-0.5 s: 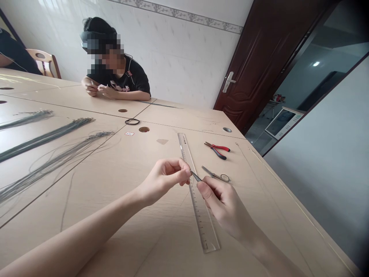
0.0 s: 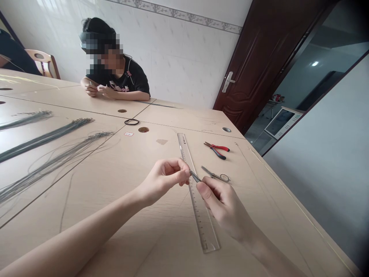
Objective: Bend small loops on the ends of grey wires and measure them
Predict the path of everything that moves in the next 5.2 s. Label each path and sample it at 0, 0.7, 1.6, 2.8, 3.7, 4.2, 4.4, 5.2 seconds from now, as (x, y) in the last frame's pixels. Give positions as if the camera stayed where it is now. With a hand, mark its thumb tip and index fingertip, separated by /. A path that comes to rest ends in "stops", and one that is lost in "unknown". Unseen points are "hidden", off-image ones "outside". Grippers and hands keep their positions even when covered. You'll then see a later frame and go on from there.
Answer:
pink thread snips: (198, 179) (200, 176) (198, 179) (214, 172) (201, 175) (200, 178) stops
right hand: (198, 183)/(210, 202) (199, 180)/(210, 200) (198, 183)/(211, 202) (206, 173)/(224, 190) (203, 178)/(212, 199) (201, 183)/(214, 200) (200, 183)/(214, 200) (199, 186)/(208, 202)

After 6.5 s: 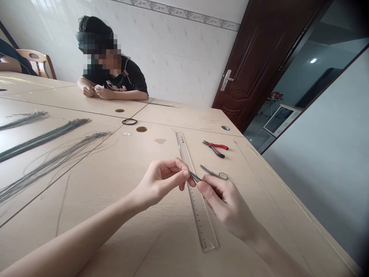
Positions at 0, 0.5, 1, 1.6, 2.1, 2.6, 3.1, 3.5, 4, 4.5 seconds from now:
pink thread snips: (197, 178) (199, 177) (197, 178) (197, 179) (197, 179) (232, 162) (237, 172) (246, 179) stops
thin grey wire with hooked end: (189, 172) (189, 171) (189, 172) (189, 172) (189, 172) (190, 170) (190, 169) (195, 176) (197, 180) (197, 179)
left hand: (190, 173)/(188, 180) (190, 171)/(187, 179) (190, 172)/(188, 180) (191, 172)/(189, 180) (190, 173)/(188, 180) (192, 169)/(188, 180) (192, 168)/(189, 180) (198, 178)/(195, 188) (201, 180)/(197, 191) (200, 181)/(198, 189)
right hand: (198, 183)/(206, 200) (200, 182)/(207, 201) (198, 183)/(201, 201) (199, 184)/(197, 198) (199, 183)/(202, 201) (225, 162)/(230, 174) (235, 175)/(237, 174) (201, 176)/(193, 175) (201, 182)/(195, 185) (200, 180)/(196, 185)

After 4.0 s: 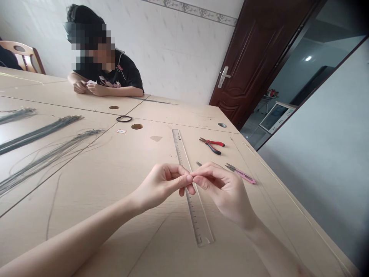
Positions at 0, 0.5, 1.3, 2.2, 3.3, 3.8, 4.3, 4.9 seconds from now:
clear plastic ruler: (192, 192) (192, 192) (192, 192) (192, 192) (188, 210) (216, 202) (303, 177) (260, 154)
thin grey wire with hooked end: (192, 177) (192, 176) (192, 178) (191, 176) (167, 147) (174, 154) (182, 161) (186, 164)
left hand: (196, 177)/(192, 188) (195, 178)/(194, 186) (190, 180)/(191, 187) (192, 178)/(190, 185) (167, 149)/(168, 156) (174, 157)/(174, 164) (183, 162)/(182, 170) (187, 166)/(185, 175)
right hand: (195, 178)/(190, 182) (196, 177)/(191, 182) (198, 179)/(195, 187) (196, 179)/(193, 181) (207, 239)/(223, 274) unknown

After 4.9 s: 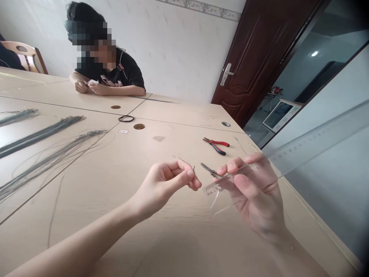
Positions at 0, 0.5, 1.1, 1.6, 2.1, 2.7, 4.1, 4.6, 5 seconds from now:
clear plastic ruler: (283, 162) (274, 191) (304, 177) (318, 178) (315, 174) (298, 184) (267, 188) stops
thin grey wire with hooked end: (194, 169) (198, 176) (240, 259) (240, 240) (246, 261) (197, 175) (199, 181) stops
left hand: (195, 171)/(193, 180) (199, 178)/(199, 185) (224, 245)/(234, 260) (232, 242)/(235, 253) (226, 239)/(231, 251) (198, 176)/(195, 188) (200, 181)/(201, 192) (200, 183)/(201, 195) (200, 182)/(200, 196)
right hand: (237, 177)/(251, 166) (237, 182)/(238, 177) (222, 161)/(221, 160) (224, 159)/(224, 156) (216, 162)/(216, 158) (238, 161)/(238, 157) (232, 184)/(234, 184) stops

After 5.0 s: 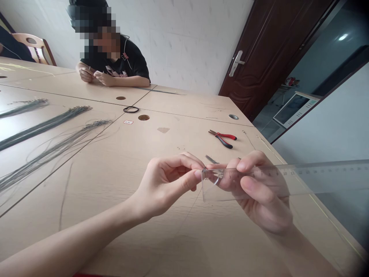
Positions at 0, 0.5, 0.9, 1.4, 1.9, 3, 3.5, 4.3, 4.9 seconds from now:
clear plastic ruler: (283, 180) (285, 127) (202, 171) (199, 181) (200, 189) stops
small metal scissors: (212, 161) (212, 161) (212, 161) (212, 161) (212, 161) (212, 161) (212, 161) (219, 169) (207, 179)
thin grey wire with hooked end: (204, 172) (193, 153) (195, 159) (197, 162) (211, 181) (209, 180) (207, 181) (200, 172) (187, 157)
left hand: (204, 171)/(204, 185) (191, 157)/(191, 168) (193, 160)/(191, 174) (198, 162)/(196, 177) (212, 185)/(208, 195) (212, 181)/(205, 192) (208, 182)/(203, 190) (202, 171)/(198, 180) (186, 158)/(185, 163)
right hand: (242, 176)/(246, 175) (227, 164)/(222, 184) (204, 190)/(209, 208) (198, 195)/(219, 210) (219, 178)/(211, 183) (214, 182)/(213, 187) (216, 181)/(214, 187) (228, 175)/(225, 176) (198, 196)/(206, 192)

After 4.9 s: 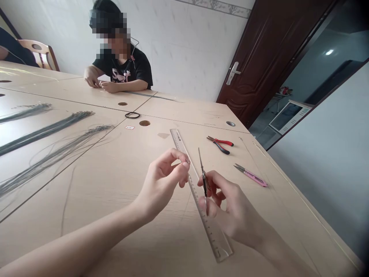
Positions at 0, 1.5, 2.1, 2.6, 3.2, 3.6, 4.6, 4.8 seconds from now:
small metal scissors: (205, 183) (206, 186) (209, 187) (210, 187) (211, 188) stops
left hand: (187, 163)/(186, 167) (189, 163)/(186, 172) (190, 163)/(186, 171) (193, 163)/(189, 172) stops
right hand: (197, 199)/(205, 196) (206, 204)/(223, 209) (210, 205)/(228, 211) (211, 208)/(231, 212) (211, 210)/(233, 213) (213, 211)/(235, 214) stops

